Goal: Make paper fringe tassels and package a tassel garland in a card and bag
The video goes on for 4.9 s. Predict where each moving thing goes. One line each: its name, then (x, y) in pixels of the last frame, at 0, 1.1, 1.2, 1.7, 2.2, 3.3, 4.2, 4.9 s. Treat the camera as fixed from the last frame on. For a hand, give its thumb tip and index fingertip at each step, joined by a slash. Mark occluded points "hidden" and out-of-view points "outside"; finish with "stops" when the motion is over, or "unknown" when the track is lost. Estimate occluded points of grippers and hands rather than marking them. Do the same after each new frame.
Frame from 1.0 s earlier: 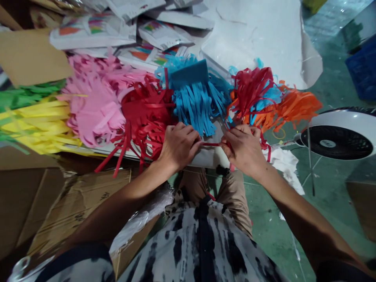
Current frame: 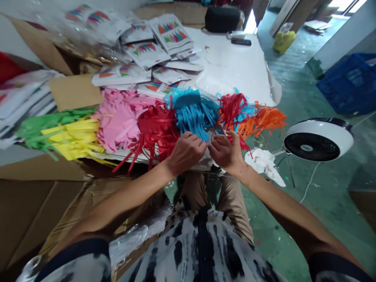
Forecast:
red paper fringe tassel: (209, 145) (209, 166) (208, 163) (176, 122) (167, 119) (180, 147) (186, 147) (190, 149)
left hand: (207, 146)/(203, 151) (228, 149)/(220, 149) (225, 145)/(216, 146) (179, 100)/(179, 105) (170, 80)/(170, 84) (190, 124)/(189, 127) (198, 132)/(187, 129) (205, 135)/(203, 136)
right hand: (210, 147)/(208, 150) (224, 140)/(223, 144) (223, 136)/(222, 142) (215, 86)/(216, 87) (213, 77)/(212, 80) (188, 118)/(188, 118) (196, 127)/(197, 124) (200, 134)/(204, 134)

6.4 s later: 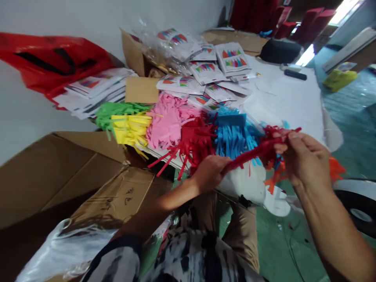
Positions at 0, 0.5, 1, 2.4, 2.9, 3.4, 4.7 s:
red paper fringe tassel: (254, 154) (269, 130) (265, 137) stops
pink paper fringe tassel sheet: (166, 124) (166, 124) (166, 124) (154, 120) (160, 124) (157, 125) (147, 116)
left hand: (228, 166)/(230, 166) (223, 171)/(228, 168) (167, 140)/(166, 135) (153, 130)/(150, 128) (155, 135)/(154, 132) (158, 137)/(154, 130) (154, 119)/(149, 126)
right hand: (291, 129)/(286, 134) (268, 152)/(257, 149) (218, 144)/(217, 146) (161, 124)/(156, 124) unknown

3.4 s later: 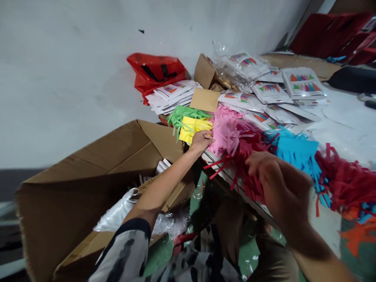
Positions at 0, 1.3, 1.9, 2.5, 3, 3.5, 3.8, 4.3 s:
pink paper fringe tassel sheet: (224, 132) (227, 123) (334, 99) (347, 182) (335, 179) (326, 208) (323, 211) (322, 209)
left hand: (217, 142)/(214, 135) (219, 126)/(214, 131) (227, 119)/(227, 119) (330, 180)/(321, 177) (317, 161)/(311, 164) (289, 200)/(289, 203) (282, 208)/(281, 211) (287, 200)/(283, 203)
right hand: (255, 165)/(244, 176) (235, 117)/(235, 117) outside outside (345, 177)/(337, 179) (326, 221)/(311, 218) (322, 229)/(310, 224) (316, 219)/(319, 223)

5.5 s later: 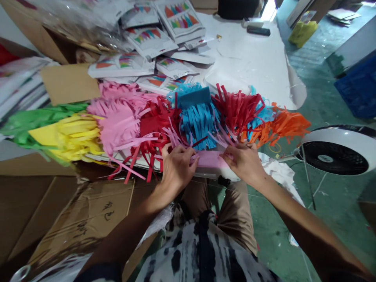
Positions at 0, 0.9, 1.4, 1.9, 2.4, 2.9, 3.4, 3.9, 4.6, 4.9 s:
pink paper fringe tassel sheet: (209, 159) (214, 159) (216, 159) (216, 159) (204, 160) (214, 159) (213, 160) (210, 162) (212, 161) (219, 161)
left hand: (197, 156)/(195, 156) (204, 169)/(217, 168) (205, 180)/(217, 171) (208, 183)/(216, 172) (192, 171)/(192, 172) (206, 166)/(208, 167) (202, 167)/(200, 167) (197, 160)/(193, 164) (189, 166)/(201, 168) (204, 166)/(207, 164)
right hand: (222, 153)/(226, 157) (228, 153)/(229, 152) (226, 182)/(215, 173) (233, 175)/(227, 167) (223, 171)/(217, 169) (225, 170)/(220, 167) (227, 165)/(228, 166) (226, 160)/(229, 161) (235, 169)/(224, 166) (236, 167)/(230, 164)

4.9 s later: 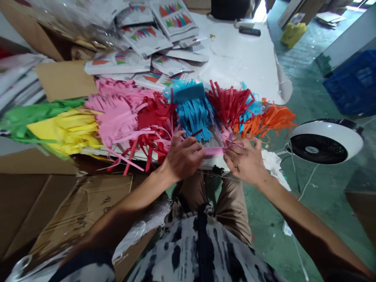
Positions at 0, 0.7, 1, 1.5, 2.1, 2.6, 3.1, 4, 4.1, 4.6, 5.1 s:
pink paper fringe tassel sheet: (213, 151) (206, 149) (206, 149) (207, 148) (207, 147) (205, 148) (206, 148) (194, 167) (194, 173) (201, 158) (188, 145)
left hand: (199, 155)/(201, 154) (198, 148)/(195, 150) (197, 147)/(194, 147) (190, 153)/(193, 154) (202, 148)/(200, 149) (197, 146)/(193, 145) (201, 149)/(200, 150) (220, 150)/(219, 155) (223, 152)/(220, 151) (213, 137)/(208, 140) (196, 127)/(192, 124)
right hand: (229, 156)/(223, 154) (218, 147)/(220, 148) (217, 146)/(220, 147) (230, 154)/(221, 151) (214, 148)/(213, 150) (218, 145)/(220, 148) (216, 148)/(212, 150) (226, 135)/(233, 137) (228, 135)/(228, 137) (216, 118)/(211, 117) (215, 81)/(214, 81)

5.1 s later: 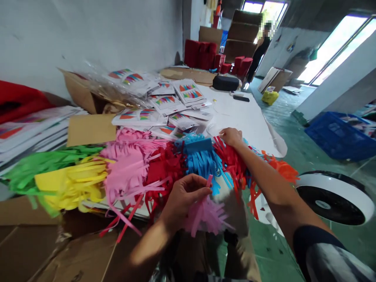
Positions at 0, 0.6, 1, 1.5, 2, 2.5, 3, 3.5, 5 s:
pink paper fringe tassel sheet: (206, 211) (207, 214) (209, 218) (221, 254) outside outside (233, 280) (225, 257) (205, 161)
left hand: (214, 191)/(208, 184) (214, 184)/(211, 178) (220, 184)/(214, 177) (231, 210)/(227, 204) (240, 244)/(235, 241) (250, 257)/(248, 253) (253, 257)/(237, 240) (235, 240)/(233, 249) (106, 205)/(116, 201)
right hand: (221, 135)/(220, 134) (225, 136)/(223, 137) (222, 153)/(221, 152) (230, 197)/(229, 195) (248, 244)/(245, 241) (251, 255)/(252, 254) (250, 249)/(247, 238) (250, 226)/(248, 223) (134, 167)/(134, 169)

